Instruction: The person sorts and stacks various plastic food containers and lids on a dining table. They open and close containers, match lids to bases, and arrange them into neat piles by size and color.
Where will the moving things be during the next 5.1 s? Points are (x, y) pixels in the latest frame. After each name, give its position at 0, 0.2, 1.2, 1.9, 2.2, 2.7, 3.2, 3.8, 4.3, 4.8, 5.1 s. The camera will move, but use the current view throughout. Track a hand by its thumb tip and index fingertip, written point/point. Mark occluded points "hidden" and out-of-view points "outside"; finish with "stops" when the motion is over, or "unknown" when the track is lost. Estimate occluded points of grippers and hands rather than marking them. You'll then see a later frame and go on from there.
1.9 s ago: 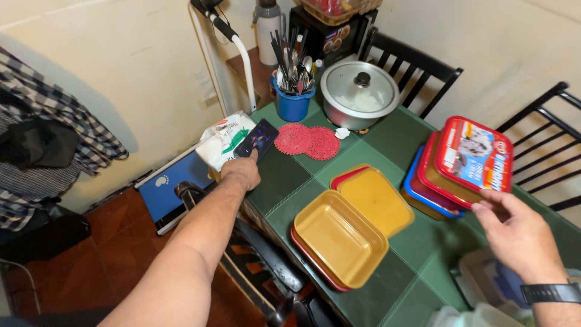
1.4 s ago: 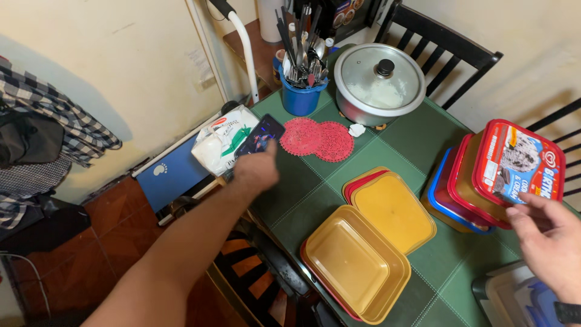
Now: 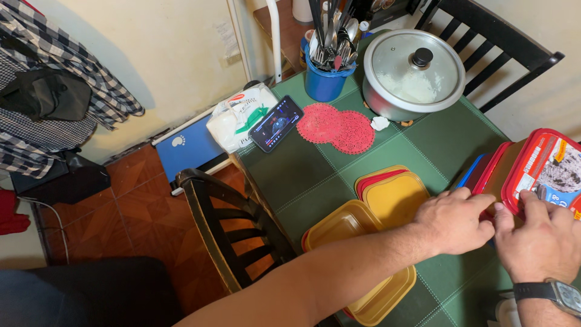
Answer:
yellow ice cream tub: (527, 180) (526, 180) outside hidden hidden hidden hidden hidden hidden outside outside
red ice cream tub lid with label: (556, 177) (554, 178) outside hidden hidden hidden hidden outside outside outside (577, 200)
left hand: (488, 226)/(490, 197) (488, 225)/(490, 195) outside/(555, 272) outside outside outside unknown
right hand: (500, 212)/(525, 207) (504, 215)/(525, 209) outside outside outside outside outside outside outside outside outside

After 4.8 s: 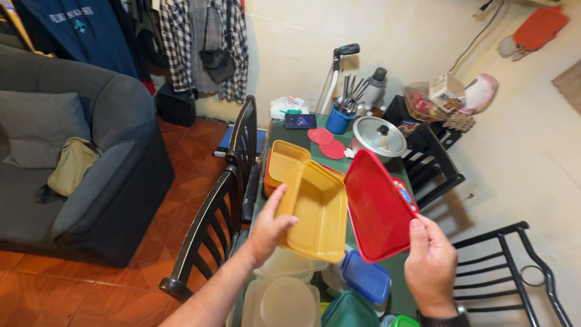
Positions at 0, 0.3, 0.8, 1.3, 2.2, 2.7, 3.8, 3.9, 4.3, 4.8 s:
yellow ice cream tub: (315, 212) (295, 162) (307, 144) (306, 153) (294, 164) (301, 166) (347, 163) stops
red ice cream tub lid with label: (379, 206) (381, 178) (337, 183) (331, 184) stops
red ice cream tub: (376, 214) (376, 214) (376, 214) (376, 214) (376, 214) (376, 214) (324, 193) (307, 188) (299, 178) (288, 175)
red ice cream tub lid with label: (404, 193) (404, 193) (404, 193) (404, 193) (404, 193) (404, 193) (347, 179) (327, 172) (320, 168) (313, 165)
left hand: (293, 218)/(286, 185) (254, 170)/(256, 155) (270, 156)/(269, 158) (270, 162)/(269, 163) (280, 182)/(275, 174) (279, 189)/(274, 179) (303, 174)/(301, 173) (298, 166)/(309, 172) (297, 168)/(311, 170) (303, 190)/(290, 166)
right hand: (414, 222)/(407, 214) (425, 197)/(413, 192) (351, 193)/(349, 193) (355, 201)/(358, 192) (387, 192)/(386, 184) (386, 189)/(388, 179) (350, 207)/(353, 198) (341, 208)/(345, 198) (326, 204)/(335, 186) (339, 205)/(335, 187)

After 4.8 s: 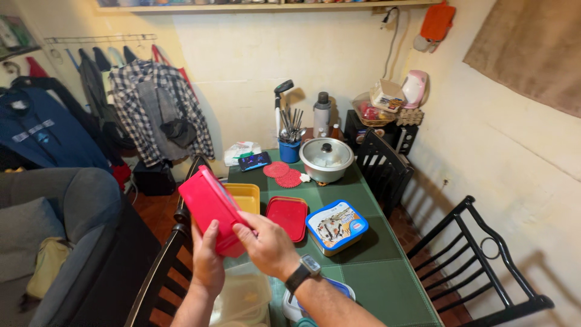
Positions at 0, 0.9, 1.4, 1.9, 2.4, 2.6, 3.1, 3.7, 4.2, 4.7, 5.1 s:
red ice cream tub: (207, 213) (214, 227) (214, 220) (225, 241) (242, 250) (241, 247) (236, 235) (234, 200) (244, 200) (238, 203) (238, 203)
red ice cream tub lid with label: (224, 198) (233, 207) (232, 200) (235, 208) (254, 208) (252, 206) (245, 197) (297, 210) (292, 209) stops
left hand: (213, 223)/(205, 204) (212, 233)/(207, 210) (194, 226)/(210, 209) (214, 238)/(218, 228) (235, 240)/(215, 223) (233, 241)/(217, 221) (226, 239)/(213, 216) (213, 199)/(216, 195) (222, 208)/(223, 205) (223, 217)/(213, 206) (227, 245)/(227, 238)
right hand: (236, 227)/(239, 212) (249, 227)/(241, 228) (255, 209)/(252, 217) (243, 234)/(252, 233) (246, 242)/(257, 235) (245, 240)/(255, 235) (253, 224)/(258, 219) (322, 214)/(319, 214) (316, 226)/(321, 224) (326, 257)/(325, 244) (327, 256)/(332, 245)

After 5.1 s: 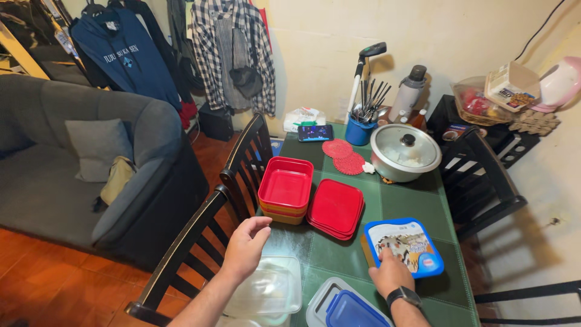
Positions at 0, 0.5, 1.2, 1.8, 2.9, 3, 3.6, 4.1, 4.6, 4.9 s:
golden yellow ice cream tub: (369, 253) (365, 252) hidden hidden hidden hidden hidden (257, 255) (269, 266) (259, 248)
blue ice cream tub lid with label: (404, 248) (389, 252) (313, 251) (294, 246) (258, 230) (253, 229) (263, 235) (282, 229) (299, 237) (330, 261)
left hand: (268, 231)/(270, 222) (323, 249)/(333, 246) (251, 261)/(281, 239) (247, 250)/(267, 212) (207, 242)/(244, 209) (203, 243)/(240, 210) (207, 263)/(240, 218) (217, 276)/(227, 239) (240, 292)/(247, 268) (235, 273)/(242, 267)
right hand: (373, 269)/(382, 258) (390, 287)/(394, 275) (294, 313)/(275, 272) (288, 298)/(260, 275) (237, 308)/(215, 270) (232, 310)/(210, 272) (236, 313)/(223, 270) (312, 275)/(304, 248) (314, 280)/(316, 257) (364, 265)/(369, 244)

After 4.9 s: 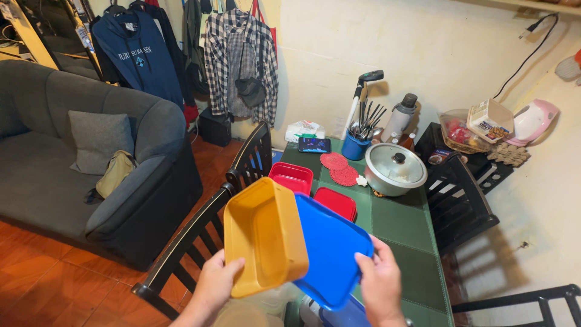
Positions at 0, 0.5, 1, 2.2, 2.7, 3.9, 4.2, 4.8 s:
golden yellow ice cream tub: (263, 238) (286, 175) (292, 175) (290, 181) stops
blue ice cream tub lid with label: (329, 250) (346, 236) (338, 206) (334, 208) stops
clear rectangular plastic container: (276, 281) (276, 281) (276, 281) (275, 274) (274, 271) (296, 322) outside (304, 294)
clear rectangular plastic lid: (276, 278) (276, 278) (276, 278) (274, 271) (274, 268) (306, 320) outside (315, 290)
left hand: (241, 259)/(246, 256) (260, 183)/(260, 179) (267, 174)/(267, 169) (245, 276)/(243, 266) (241, 275)/(239, 263) outside/(283, 270) outside/(310, 274) outside/(279, 260)
right hand: (358, 256)/(363, 238) (373, 245)/(372, 240) (354, 221)/(352, 222) (304, 289)/(314, 272) (312, 288)/(325, 273) (346, 293)/(339, 282) (356, 308)/(352, 290) outside/(344, 314)

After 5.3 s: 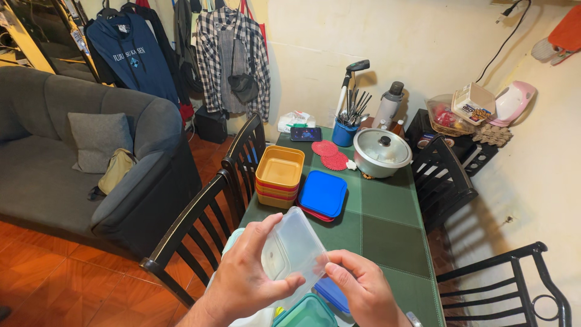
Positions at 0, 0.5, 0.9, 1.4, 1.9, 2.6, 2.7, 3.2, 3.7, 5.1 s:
clear rectangular plastic container: (286, 257) (285, 265) (255, 251) (271, 257) (270, 212) (264, 205) (266, 210) (284, 224) (287, 223) (272, 216)
clear rectangular plastic lid: (298, 253) (316, 263) (331, 256) (319, 257) (322, 221) (333, 203) (333, 201) (327, 193) stops
small container with dark blue lid: (332, 292) (332, 292) (332, 292) (332, 292) (332, 292) (332, 292) (332, 292) (332, 292) (335, 280) (333, 223)
left hand: (298, 281)/(278, 215) (292, 281)/(274, 215) (246, 249)/(236, 204) (237, 223)/(250, 231) (243, 193)/(253, 196) (250, 197)/(245, 202) (249, 199)/(246, 207) (250, 218)/(249, 226) (262, 220)/(256, 222) (318, 225)/(311, 222)
right hand: (332, 268)/(320, 265) (351, 255)/(337, 259) (383, 245)/(367, 249) (357, 255)/(345, 256) (360, 218)/(350, 218) (355, 214)/(354, 214) (355, 210)/(353, 210) (350, 223)/(349, 222) (349, 282)/(357, 271) (352, 229)/(345, 232)

